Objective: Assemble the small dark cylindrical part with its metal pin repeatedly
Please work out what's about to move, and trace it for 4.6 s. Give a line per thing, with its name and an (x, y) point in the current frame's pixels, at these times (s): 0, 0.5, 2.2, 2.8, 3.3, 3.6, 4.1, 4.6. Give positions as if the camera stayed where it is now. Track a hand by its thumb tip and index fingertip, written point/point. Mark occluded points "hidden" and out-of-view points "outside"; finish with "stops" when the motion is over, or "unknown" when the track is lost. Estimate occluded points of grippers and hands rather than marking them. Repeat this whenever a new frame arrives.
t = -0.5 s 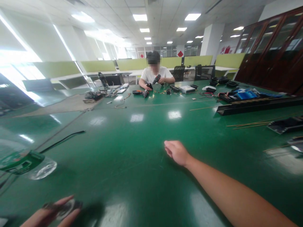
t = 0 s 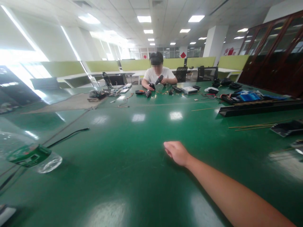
small dark cylindrical part with metal pin: hidden hidden hidden hidden (124, 160) (155, 147) (153, 149) (154, 150)
right hand: (164, 143)/(169, 155) (161, 147)/(165, 154) (163, 144)/(165, 156) (163, 144)/(165, 156) (163, 144)/(165, 156) (162, 151)/(161, 145) (162, 156)/(160, 145) (162, 155)/(159, 149)

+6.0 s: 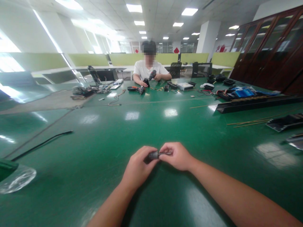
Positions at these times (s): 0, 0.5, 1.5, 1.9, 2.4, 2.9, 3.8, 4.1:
left hand: (156, 159)/(157, 153) (156, 158)/(157, 152) (156, 157)/(156, 152) (156, 157)/(156, 152) (155, 157)/(156, 152) (155, 157)/(156, 151) (154, 156)/(153, 150) (152, 155)/(152, 149)

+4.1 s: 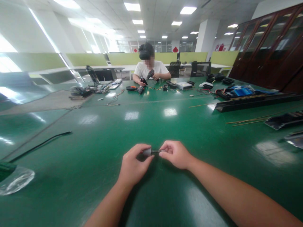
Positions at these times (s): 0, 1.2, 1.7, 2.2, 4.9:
right hand: (160, 155)/(161, 154) (167, 136)/(167, 148) (163, 140)/(166, 151) (159, 151)/(161, 150) (159, 154)/(161, 155)

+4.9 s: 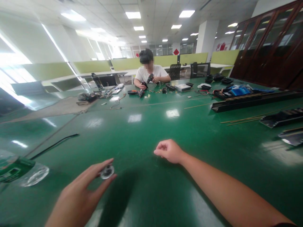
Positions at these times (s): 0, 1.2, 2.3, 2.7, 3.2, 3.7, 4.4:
right hand: (154, 153)/(157, 154) (157, 160)/(153, 152) (156, 160)/(153, 156) (157, 160)/(154, 157) (157, 160)/(154, 156) (156, 159)/(155, 155) (156, 157)/(157, 155)

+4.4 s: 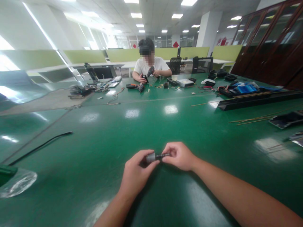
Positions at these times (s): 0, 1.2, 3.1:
left hand: (156, 161)/(154, 154) (154, 157)/(150, 151) (174, 145)/(167, 139)
right hand: (163, 160)/(164, 158) (167, 149)/(170, 154) (169, 137)/(170, 153)

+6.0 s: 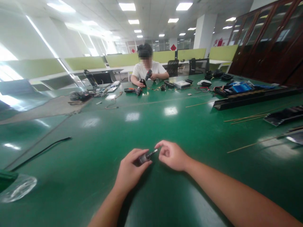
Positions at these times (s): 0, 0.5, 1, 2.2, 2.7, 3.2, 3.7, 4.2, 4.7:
small dark cylindrical part with metal pin: (143, 158) (148, 159) (149, 159) (150, 160) (150, 160) (150, 160) (149, 159) stops
right hand: (160, 158)/(155, 150) (158, 163)/(154, 154) (156, 158)/(154, 159) (158, 162)/(156, 159) (158, 162)/(157, 160) (158, 161)/(158, 160) (159, 161)/(158, 159) (158, 160)/(158, 159) (157, 160)/(159, 157)

